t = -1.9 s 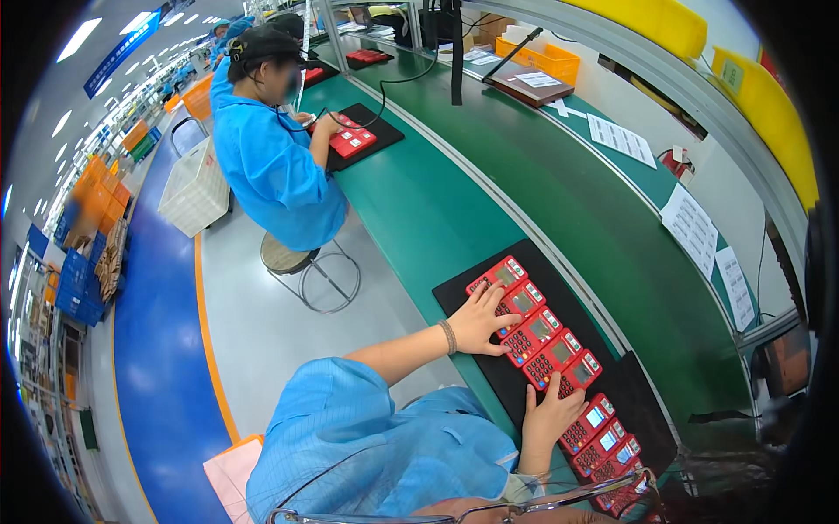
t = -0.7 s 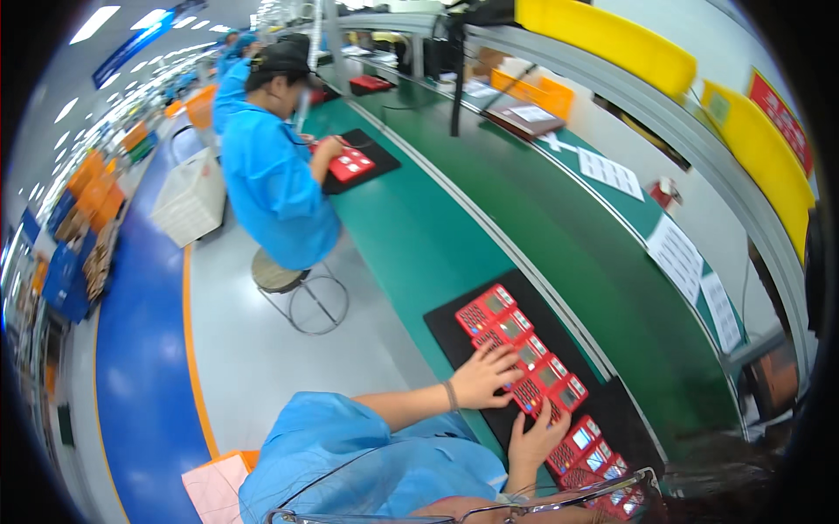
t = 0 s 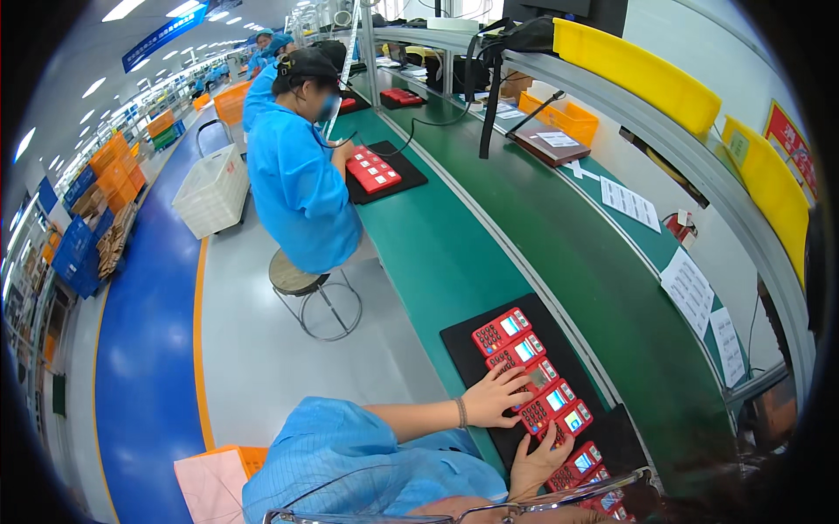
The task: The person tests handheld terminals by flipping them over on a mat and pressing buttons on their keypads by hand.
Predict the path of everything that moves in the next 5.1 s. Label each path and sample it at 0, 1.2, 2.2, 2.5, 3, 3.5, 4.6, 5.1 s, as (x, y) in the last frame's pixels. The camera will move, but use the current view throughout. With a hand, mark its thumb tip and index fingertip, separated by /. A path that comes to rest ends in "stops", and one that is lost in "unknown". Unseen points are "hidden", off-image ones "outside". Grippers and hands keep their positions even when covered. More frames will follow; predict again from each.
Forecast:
left hand: (515, 420)/(531, 396) (515, 417)/(528, 394) (510, 416)/(523, 394) (506, 414)/(520, 393) (507, 412)/(521, 392) (507, 410)/(523, 391) (500, 402)/(518, 381) (479, 394)/(503, 367)
right hand: (525, 440)/(554, 423) (526, 439)/(554, 423) (522, 437)/(549, 422) (512, 440)/(538, 420) stops

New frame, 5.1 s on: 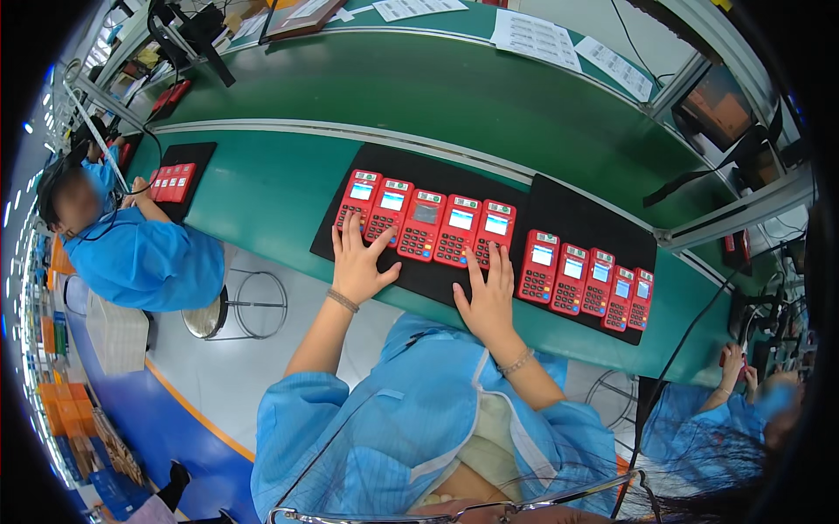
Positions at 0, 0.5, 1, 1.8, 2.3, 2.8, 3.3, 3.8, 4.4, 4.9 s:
left hand: (396, 268)/(393, 229) (398, 265)/(394, 227) (399, 265)/(397, 227) (395, 265)/(394, 228) (395, 263)/(394, 228) (392, 260)/(391, 226) (388, 259)/(390, 227) (391, 260)/(394, 228) (392, 263)/(397, 231) (438, 282)/(452, 259)
right hand: (457, 288)/(468, 250) (458, 289)/(468, 250) (456, 287)/(468, 250) (430, 268)/(431, 241) (429, 269)/(431, 242) (430, 270)/(429, 240) (462, 283)/(471, 248) (447, 274)/(460, 247) (434, 275)/(438, 245) (487, 290)/(491, 266)

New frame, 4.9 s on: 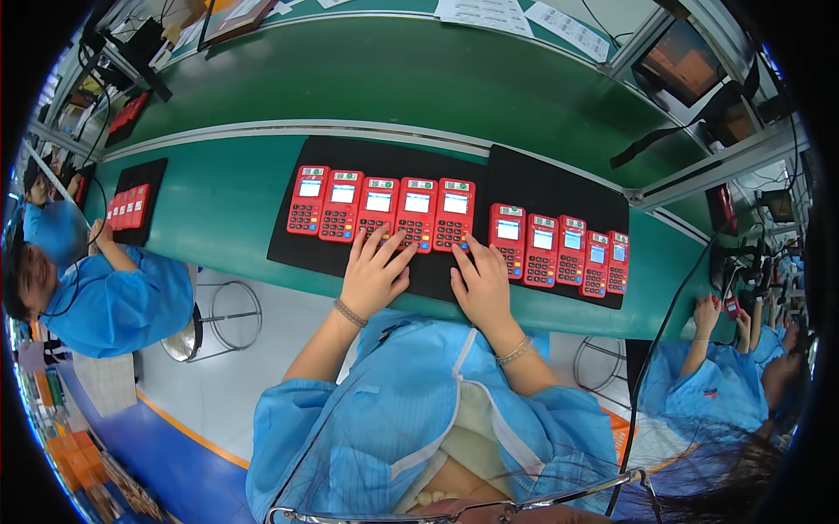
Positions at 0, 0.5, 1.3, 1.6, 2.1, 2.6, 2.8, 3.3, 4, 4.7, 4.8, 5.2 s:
left hand: (402, 270)/(413, 244) (409, 278)/(412, 251) (352, 263)/(353, 236) (340, 262)/(343, 237) (337, 260)/(340, 242) (341, 259)/(341, 241) (330, 254)/(331, 238) (302, 251)/(305, 232) (305, 257)/(308, 235) (262, 200)/(265, 195) stops
right hand: (455, 271)/(455, 246) (446, 265)/(453, 246) (403, 276)/(402, 247) (383, 272)/(381, 246) (388, 272)/(381, 250) (393, 271)/(383, 247) (393, 272)/(382, 247) (394, 272)/(382, 245) (395, 271)/(382, 246) (518, 286)/(537, 262) (516, 294)/(537, 268) (611, 283)/(622, 277)

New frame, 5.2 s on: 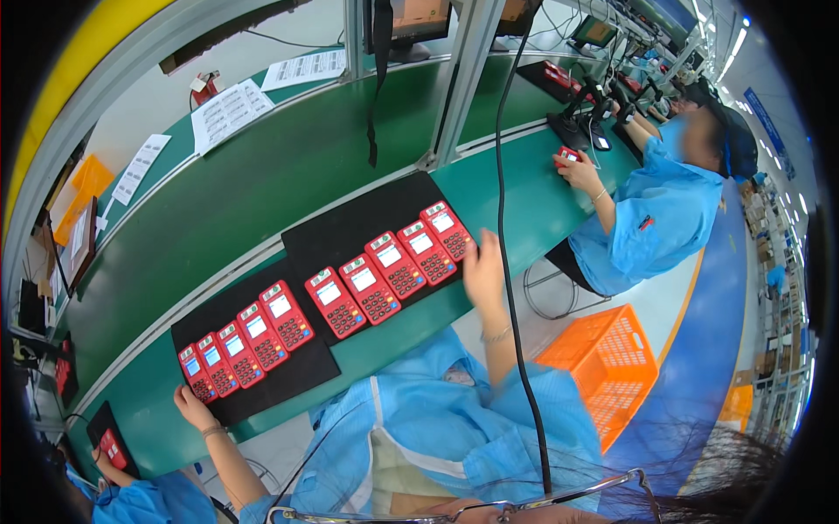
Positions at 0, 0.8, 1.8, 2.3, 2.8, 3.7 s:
black mat: (253, 343) (322, 313) (393, 294) (372, 305) (349, 336) (349, 336)
black mat: (381, 252) (455, 233) (524, 193) stops
left hand: (182, 388)/(182, 383) (243, 358)/(238, 353) (362, 308)/(360, 292) (365, 293)/(371, 288) (365, 293)/(365, 289) (331, 370)/(316, 352)
right hand: (459, 249)/(468, 235) (498, 240)/(516, 226) (425, 292)/(428, 268) (417, 276)/(419, 254) (423, 268)/(424, 251) (364, 319)/(353, 301)

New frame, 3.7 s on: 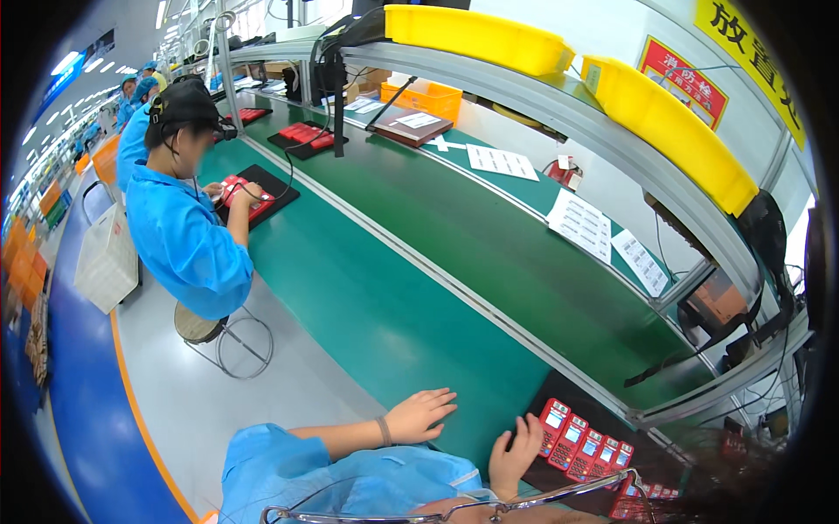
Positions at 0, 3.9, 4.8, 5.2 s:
left hand: (441, 425)/(453, 407) (458, 435)/(472, 417) (459, 438)/(473, 417) (376, 334)/(380, 324)
right hand: (504, 436)/(518, 421) (743, 308)/(721, 280) (597, 373)/(534, 377) (454, 397)/(457, 385)

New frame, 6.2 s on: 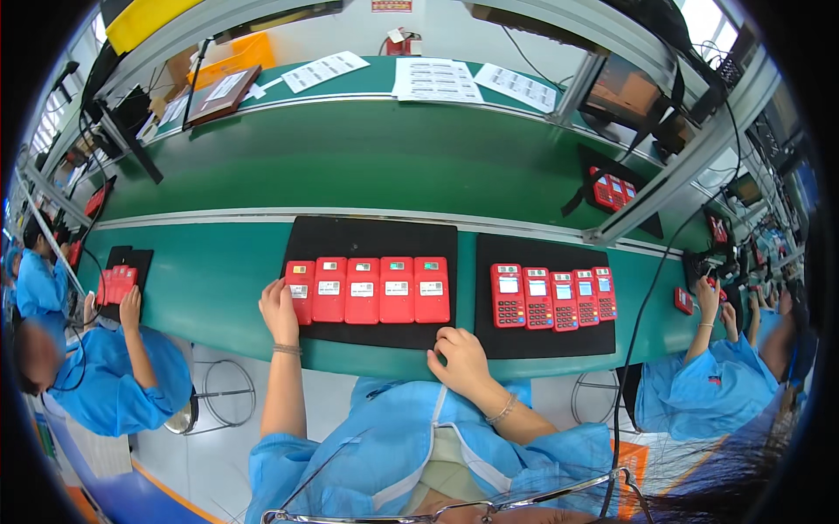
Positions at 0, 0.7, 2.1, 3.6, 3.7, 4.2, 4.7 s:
black mat: (371, 283) (388, 281) stops
red handheld terminal: (299, 291) (328, 289) (319, 273) (313, 274) (318, 276) (327, 277) (327, 277)
red handheld terminal: (329, 290) (329, 290) (336, 278) (352, 280) stops
red handheld terminal: (362, 290) (362, 290) (362, 290) (362, 290) (366, 283) (393, 289) (393, 289)
red handheld terminal: (396, 290) (396, 290) (408, 291) (429, 289) (423, 287) (431, 289) (431, 289)
red handheld terminal: (431, 290) (460, 298) (475, 292) (474, 291) (466, 290) stops
left hand: (284, 287)/(284, 280) (350, 320)/(327, 276) (348, 312)/(348, 290) (367, 323)/(334, 270) (367, 320)/(333, 268) (389, 333)/(376, 293) (391, 328)/(377, 288)
right hand: (429, 354)/(439, 356) (447, 333)/(473, 314) (415, 330)/(429, 296) (432, 331)/(465, 296) (426, 334)/(457, 295) (430, 331)/(448, 298) (441, 327)/(450, 298)

